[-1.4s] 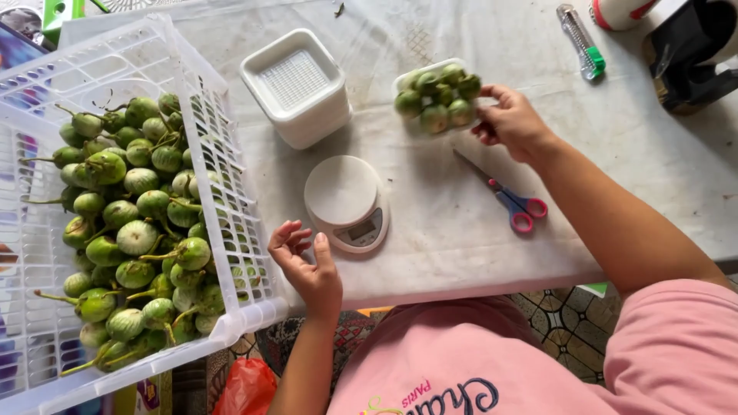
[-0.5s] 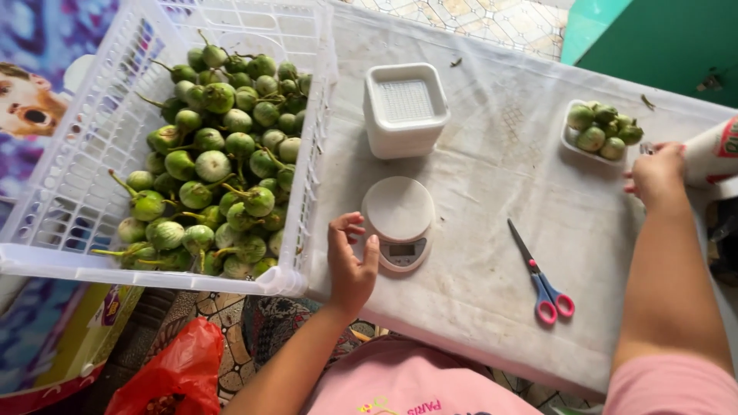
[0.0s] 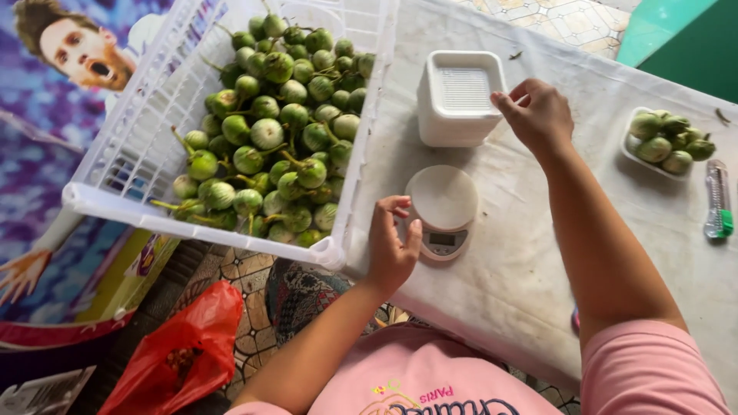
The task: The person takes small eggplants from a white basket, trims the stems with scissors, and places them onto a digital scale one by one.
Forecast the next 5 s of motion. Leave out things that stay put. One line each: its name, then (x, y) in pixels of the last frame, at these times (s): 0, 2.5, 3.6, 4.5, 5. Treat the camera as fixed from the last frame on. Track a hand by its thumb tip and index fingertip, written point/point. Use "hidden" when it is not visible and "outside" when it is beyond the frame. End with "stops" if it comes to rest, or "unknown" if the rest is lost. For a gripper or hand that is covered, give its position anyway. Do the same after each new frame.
white foam tray: (466, 85) (467, 184) stops
blue and pink scissors: (575, 319) hidden (378, 222) (381, 220) (434, 221)
pale green striped eggplant: hidden (271, 145) (328, 210) (335, 202) (327, 202)
left hand: (413, 222)/(407, 201) (282, 153)/(260, 134) (360, 223)/(331, 191) (363, 213)/(347, 185) (360, 222)/(336, 181)

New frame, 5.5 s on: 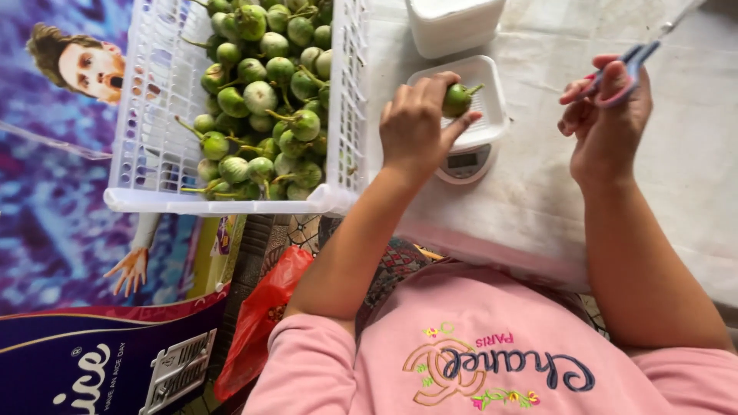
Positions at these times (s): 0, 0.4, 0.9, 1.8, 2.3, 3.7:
blue and pink scissors: (634, 58) (628, 61) (597, 87) (601, 76) (598, 84) (513, 75)
pale green striped eggplant: (455, 99) (452, 103) (465, 110) (465, 110) (465, 110) (492, 82)
left hand: (478, 121)/(452, 87) (474, 121)/(444, 78) (265, 71)/(242, 88) (268, 90)/(232, 91) (277, 94)/(242, 93) (353, 123)/(340, 98)
right hand: (619, 66)/(599, 68) (621, 67)/(588, 71) (608, 86)/(588, 79) (610, 67)/(591, 72) (569, 89)/(582, 78) (506, 102)/(526, 60)

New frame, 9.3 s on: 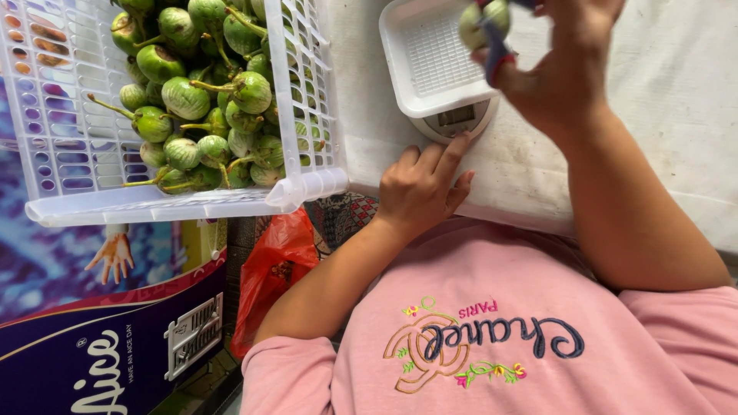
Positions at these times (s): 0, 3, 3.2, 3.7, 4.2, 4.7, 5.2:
blue and pink scissors: (498, 35) hidden (656, 3) (667, 85) (458, 205) (464, 196) (561, 154)
pale green striped eggplant: (483, 24) (404, 29) stops
small green eggplant: hidden hidden (220, 129) (361, 205) (396, 200) (405, 204) (346, 80)
left hand: (470, 169)/(465, 133) (286, 114)/(262, 88) (245, 140)/(213, 84) (357, 241)/(351, 157) (428, 226)/(378, 189) (440, 226)/(396, 186) (348, 107)/(330, 42)
right hand: (484, 47)/(508, 1) (631, 27)/(626, 22) outside (537, 165)/(576, 85) (451, 279)/(448, 217) (456, 244)/(463, 234) (522, 217)/(534, 199)

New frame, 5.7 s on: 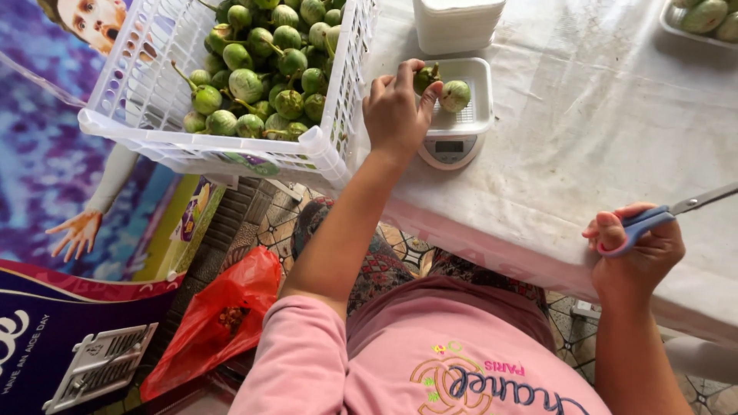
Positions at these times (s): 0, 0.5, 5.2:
blue and pink scissors: (669, 212) (640, 221) hidden
small green eggplant: (426, 81) hidden (388, 69)
left hand: (440, 87)/(421, 68) (444, 207)/(436, 196) (254, 295)/(222, 297)
right hand: (603, 211)/(618, 219) (620, 198)/(630, 201) unknown

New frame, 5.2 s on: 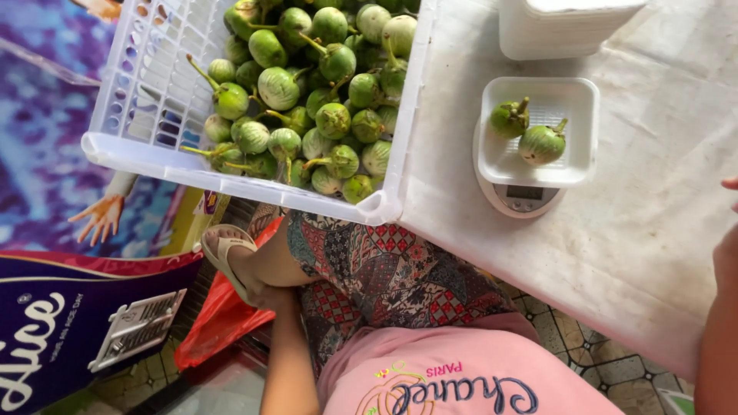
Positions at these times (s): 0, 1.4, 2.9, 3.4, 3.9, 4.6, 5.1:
blue and pink scissors: hidden hidden hidden hidden (676, 151) (680, 103) (724, 58)
bright green long-stemmed eggplant: (231, 100) (231, 100) (231, 100) (231, 100) (231, 100) (239, 17) hidden
left hand: (277, 271)/(245, 272) (207, 115)/(214, 119) (247, 175)/(259, 178) (259, 192)/(267, 194) (68, 73)/(60, 58) (213, 4)/outside unknown

